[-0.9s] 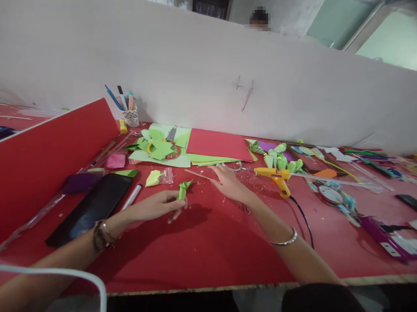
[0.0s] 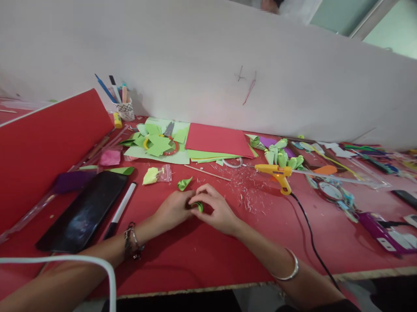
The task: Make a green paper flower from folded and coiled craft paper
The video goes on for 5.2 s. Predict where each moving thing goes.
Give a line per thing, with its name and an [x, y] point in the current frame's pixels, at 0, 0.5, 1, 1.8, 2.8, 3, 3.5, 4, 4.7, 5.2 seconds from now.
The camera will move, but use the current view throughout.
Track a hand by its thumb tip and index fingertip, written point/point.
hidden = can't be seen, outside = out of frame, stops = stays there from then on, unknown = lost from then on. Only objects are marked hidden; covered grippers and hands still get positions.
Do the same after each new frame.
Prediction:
green curled paper piece: [199, 206] [204, 199] [198, 193] [201, 194] [198, 195] [197, 195] [197, 194] [195, 192] [196, 202] [200, 197]
left hand: [196, 208]/[197, 207] [202, 206]/[201, 207] [201, 202]/[198, 204] [198, 198]/[200, 199] [196, 200]/[199, 200] [193, 196]/[196, 202] [190, 191]/[195, 193] [187, 190]/[189, 189] [191, 203]/[193, 192] [199, 202]/[198, 197]
right hand: [194, 212]/[190, 204] [207, 201]/[201, 189] [205, 201]/[199, 198] [202, 202]/[198, 204] [205, 202]/[202, 203] [206, 202]/[203, 202] [210, 199]/[206, 198] [208, 200]/[206, 197] [200, 209]/[203, 194] [202, 209]/[199, 192]

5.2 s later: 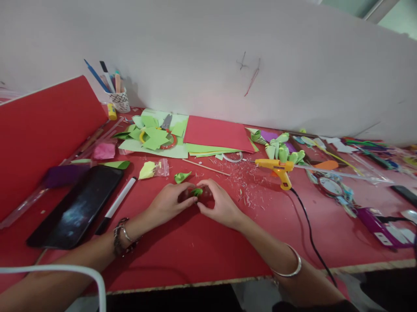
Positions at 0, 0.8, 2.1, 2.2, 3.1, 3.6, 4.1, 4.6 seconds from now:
green curled paper piece: [182, 177] [182, 177] [182, 177] [182, 177] [182, 177] [181, 178] [194, 182] [209, 190]
left hand: [196, 197]/[196, 192] [195, 195]/[195, 195] [195, 200]/[197, 195] [195, 199]/[198, 195] [193, 196]/[195, 187] [181, 182]/[183, 174] [192, 187]/[195, 174] [203, 191]/[208, 180]
right hand: [200, 204]/[196, 188] [202, 201]/[203, 198] [204, 196]/[203, 195] [206, 194]/[203, 192] [205, 198]/[202, 195] [207, 195]/[203, 189] [209, 186]/[209, 176] [213, 182]/[212, 178]

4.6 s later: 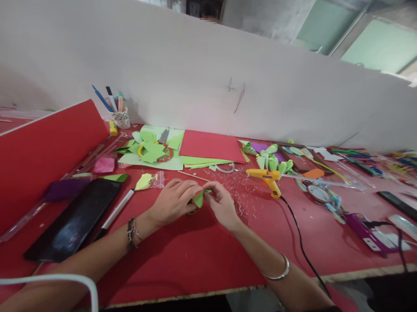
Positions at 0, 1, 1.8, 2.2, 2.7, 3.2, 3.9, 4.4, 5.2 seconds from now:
green curled paper piece: [199, 198] [198, 189] stops
left hand: [196, 201]/[201, 190] [199, 192]/[204, 180] [199, 195]/[204, 183] [199, 197]/[204, 184] [200, 195]/[204, 186] [199, 193]/[203, 184] [199, 192]/[205, 187] [200, 193]/[207, 189] [200, 191]/[204, 192]
right hand: [205, 192]/[205, 188] [205, 193]/[203, 192] [204, 195]/[201, 195] [208, 192]/[204, 192] [205, 195]/[205, 195] [202, 197]/[200, 195] [204, 195]/[199, 194] [204, 194]/[200, 192] [202, 196]/[199, 196]

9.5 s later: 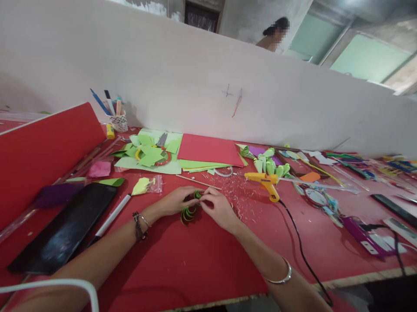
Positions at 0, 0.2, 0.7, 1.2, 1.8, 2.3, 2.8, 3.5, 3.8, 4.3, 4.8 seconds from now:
green curled paper piece: [197, 195] [197, 196] [197, 196] [196, 197] [199, 198] [199, 194] [201, 192] [196, 195] [200, 192] [198, 208] [194, 213]
left hand: [200, 202]/[206, 195] [195, 202]/[206, 193] [191, 197]/[202, 194] [191, 197]/[205, 189] [193, 194]/[200, 193] [192, 191]/[198, 191] [193, 187]/[196, 185] [189, 193]/[192, 187] [188, 217]/[194, 196] [181, 207]/[191, 196] [184, 206]/[190, 205]
right hand: [201, 202]/[198, 204] [203, 202]/[200, 204] [204, 201]/[201, 202] [205, 198]/[204, 196] [205, 198]/[203, 198] [208, 195]/[206, 195] [209, 194]/[206, 195] [206, 197]/[206, 185] [202, 198]/[201, 193] [205, 203]/[199, 203] [199, 209]/[194, 209]

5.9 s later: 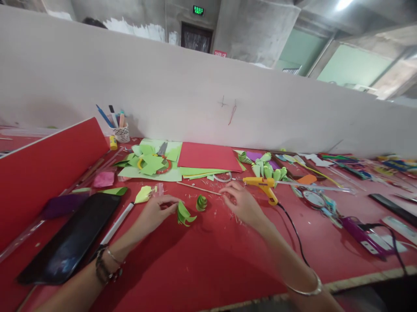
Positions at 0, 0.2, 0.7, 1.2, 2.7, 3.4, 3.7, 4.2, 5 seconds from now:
yellow hot glue gun: [264, 185] [264, 185] [262, 182] [233, 178] [216, 196] stops
right hand: [225, 197]/[219, 194] [256, 204]/[258, 210] [265, 190]/[266, 188] [229, 190]/[236, 190] [221, 206]/[221, 205] [223, 207]/[222, 205] stops

